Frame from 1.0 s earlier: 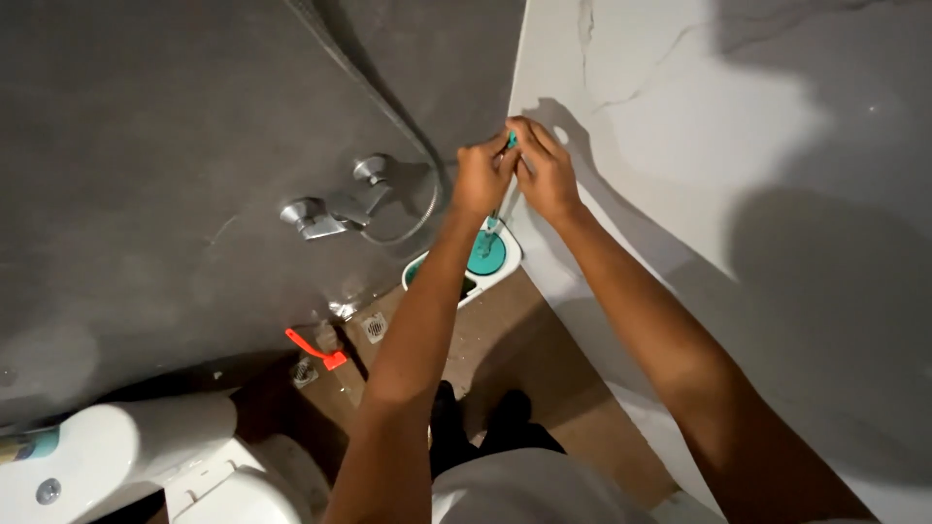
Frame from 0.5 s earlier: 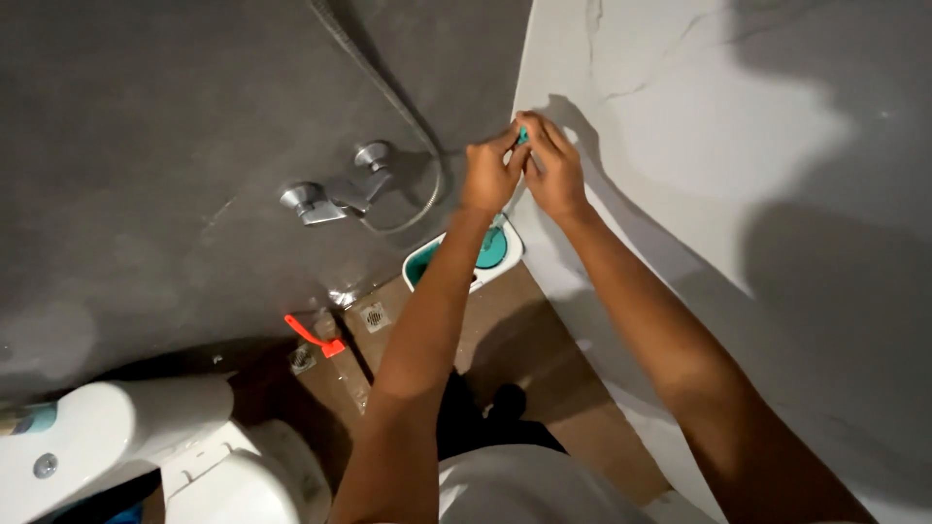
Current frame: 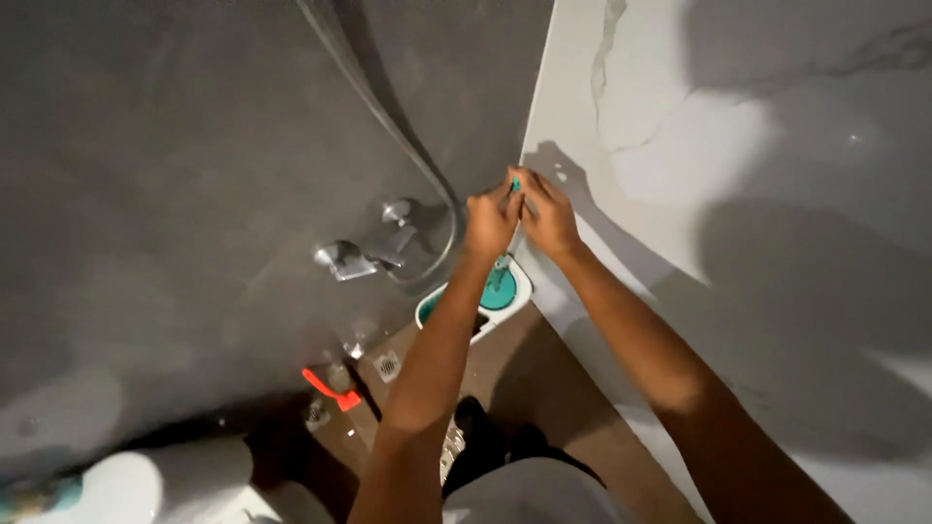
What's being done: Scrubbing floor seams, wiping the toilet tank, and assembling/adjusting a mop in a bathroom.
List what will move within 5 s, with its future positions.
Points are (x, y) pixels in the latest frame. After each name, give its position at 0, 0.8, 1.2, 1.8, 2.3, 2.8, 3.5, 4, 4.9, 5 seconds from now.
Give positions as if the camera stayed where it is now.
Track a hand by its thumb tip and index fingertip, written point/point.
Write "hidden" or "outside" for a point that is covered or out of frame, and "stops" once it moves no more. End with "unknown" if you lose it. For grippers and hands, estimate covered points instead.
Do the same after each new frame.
spin mop with teal head and metal handle: (507, 249) (519, 250) (528, 236) (537, 205) (542, 209) (541, 216) (521, 249) (519, 258) (527, 227) (529, 221)
left hand: (520, 190)/(511, 173) (529, 203)/(515, 175) (538, 176)/(507, 133) (533, 112)/(525, 89) (547, 113)/(530, 72) (553, 129)/(541, 101) (529, 189)/(522, 180) (522, 217)/(519, 204) (533, 150)/(522, 124) (536, 141)/(525, 113)
right hand: (523, 198)/(514, 169) (527, 212)/(525, 193) (528, 159)/(537, 135) (543, 84)/outside (524, 54)/(525, 32) (528, 58)/(549, 61) (509, 161)/(522, 154) (509, 198)/(516, 189) (525, 139)/(522, 114) (528, 126)/(526, 99)

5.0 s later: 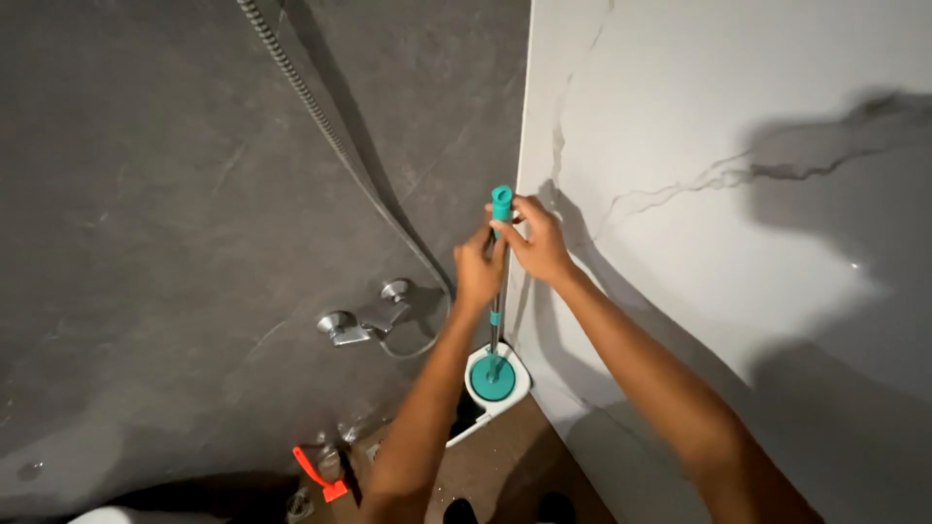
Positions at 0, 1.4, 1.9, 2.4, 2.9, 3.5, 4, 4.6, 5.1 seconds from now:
spin mop with teal head and metal handle: (497, 301) (491, 320) (492, 327) (491, 331) (494, 330) (493, 301) (498, 283) (495, 289) (489, 318)
left hand: (504, 236)/(497, 214) (492, 274)/(489, 270) (492, 283)/(490, 271) (495, 293)/(495, 279) (498, 289)/(495, 281) (500, 224)/(493, 212) (501, 179)/(494, 176) (497, 211)/(496, 199) (492, 263)/(488, 263)
right hand: (496, 224)/(494, 203) (486, 269)/(483, 254) (484, 278)/(486, 263) (487, 287)/(486, 271) (489, 283)/(488, 265) (488, 213)/(485, 191) (488, 167)/(488, 141) (488, 196)/(484, 183) (484, 258)/(480, 244)

